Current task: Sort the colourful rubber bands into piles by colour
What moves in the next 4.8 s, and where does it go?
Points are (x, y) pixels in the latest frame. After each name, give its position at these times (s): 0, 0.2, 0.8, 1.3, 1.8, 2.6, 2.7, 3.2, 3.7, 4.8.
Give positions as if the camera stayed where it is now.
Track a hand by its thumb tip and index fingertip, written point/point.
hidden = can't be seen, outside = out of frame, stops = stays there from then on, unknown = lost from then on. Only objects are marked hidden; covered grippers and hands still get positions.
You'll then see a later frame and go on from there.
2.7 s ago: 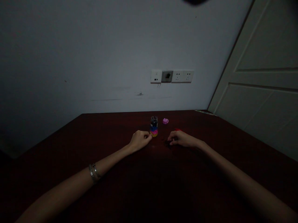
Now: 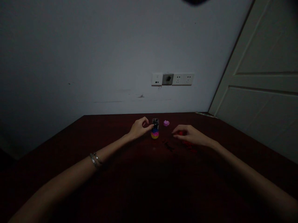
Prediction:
bunch of black rubber bands: (169, 146) (169, 146) (170, 147) (169, 146) (167, 145) (169, 149) (169, 149) (168, 150) (160, 119) (155, 117)
left hand: (154, 126)/(150, 125) (159, 141)/(157, 139) (166, 147)/(164, 144) (165, 145)/(164, 140) (164, 145)/(164, 143) (165, 150)/(167, 149) (166, 150)/(167, 150) (165, 152)/(165, 152) (158, 120)/(158, 121) (156, 119)/(155, 123)
right hand: (175, 136)/(173, 135) (181, 155)/(177, 151) (176, 154)/(174, 150) (173, 147)/(170, 144) (171, 142)/(165, 142) (171, 153)/(170, 151) (172, 153)/(171, 152) (175, 153)/(174, 155) (164, 122)/(162, 123) (157, 119)/(156, 119)

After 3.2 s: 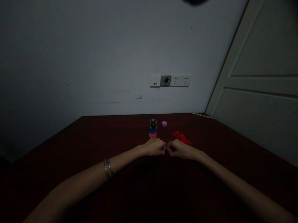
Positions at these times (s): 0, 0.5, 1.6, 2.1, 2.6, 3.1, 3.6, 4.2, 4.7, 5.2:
bunch of black rubber bands: (166, 151) (158, 120) (153, 117) (154, 118) (153, 115) (154, 121) hidden hidden hidden hidden
black rubber band: hidden hidden hidden hidden hidden hidden hidden hidden (160, 131) (154, 113)
left hand: (163, 152)/(163, 152) (156, 121)/(156, 121) (154, 120)/(153, 123) (153, 121)/(154, 120) (156, 127)/(155, 123) stops
right hand: (172, 153)/(172, 155) (162, 122)/(160, 123) (155, 119)/(154, 120) (158, 120)/(156, 120) (154, 116)/(153, 117) (156, 121)/(155, 122) (150, 118)/(154, 125) (161, 126)/(158, 125) (162, 132)/(159, 132) (157, 113)/(154, 112)

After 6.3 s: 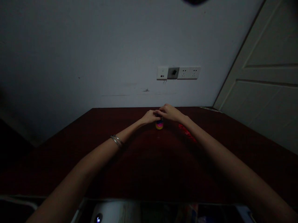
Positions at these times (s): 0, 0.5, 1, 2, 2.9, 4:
bunch of red rubber bands: hidden hidden (183, 125) (189, 131) (164, 108) (161, 112)
left hand: (161, 119)/(160, 118) (162, 119)/(161, 114) (180, 123)/(179, 122) (188, 133)/(188, 134) (163, 109)/(164, 111) (160, 110)/(158, 114)
right hand: (156, 112)/(160, 116) (169, 101)/(169, 107) (188, 128)/(184, 127) (194, 127)/(190, 126) (193, 127)/(190, 126) (162, 123)/(161, 110)

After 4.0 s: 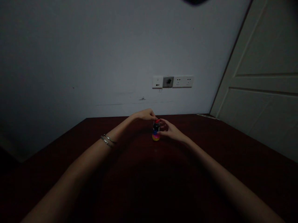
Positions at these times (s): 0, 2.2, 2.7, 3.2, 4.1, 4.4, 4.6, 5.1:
bunch of red rubber bands: hidden hidden hidden (180, 135) (178, 135) (178, 133) (178, 128) (162, 116)
left hand: (157, 120)/(155, 124) (159, 133)/(160, 129) (159, 132)/(159, 131) (165, 133)/(165, 129) stops
right hand: (158, 133)/(158, 120) (146, 119)/(148, 121) (150, 113)/(150, 118) (174, 118)/(174, 121) (180, 135)/(179, 136) (181, 133)/(180, 135) (180, 128)/(179, 130) (162, 115)/(162, 116)

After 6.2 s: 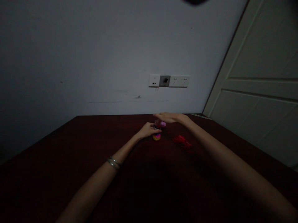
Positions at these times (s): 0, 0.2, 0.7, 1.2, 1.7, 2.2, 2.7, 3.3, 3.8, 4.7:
small clear jar of rubber bands: (157, 130) (157, 130) (157, 129) (157, 130) (157, 130) (157, 129) (157, 130) (157, 129) (157, 130) (153, 126)
bunch of red rubber bands: hidden hidden (180, 138) (179, 137) (179, 136) (167, 117) (157, 122) (158, 123) (157, 125) hidden
left hand: (161, 132)/(160, 131) (162, 132)/(160, 131) (161, 131)/(161, 128) (160, 131)/(160, 128) (161, 131)/(160, 129) (160, 131)/(160, 128) (161, 131)/(161, 129) (161, 131)/(160, 129) (161, 131)/(161, 129) (156, 126)/(156, 124)
right hand: (152, 116)/(157, 126) (151, 116)/(158, 129) (170, 118)/(169, 120) (180, 138)/(178, 137) (182, 135)/(179, 136) (167, 117)/(165, 118) (157, 120)/(155, 121) (156, 113)/(158, 123) (151, 115)/(157, 126) (159, 130)/(155, 129)

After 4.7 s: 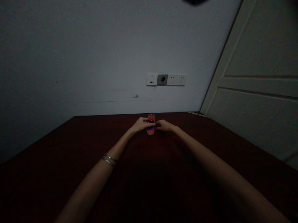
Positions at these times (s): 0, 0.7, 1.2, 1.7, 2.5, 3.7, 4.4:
red rubber band: hidden (166, 130) (167, 131) (162, 118) hidden hidden hidden
small pinch of red rubber bands: hidden hidden hidden hidden hidden (182, 140) (178, 135)
left hand: (155, 125)/(155, 122) (159, 129)/(159, 126) (158, 130)/(159, 127) stops
right hand: (157, 129)/(154, 128) (169, 130)/(165, 131) (168, 132)/(166, 132) (164, 119)/(161, 119) (151, 115)/(156, 125) (182, 141)/(181, 141) (179, 134)/(178, 136)

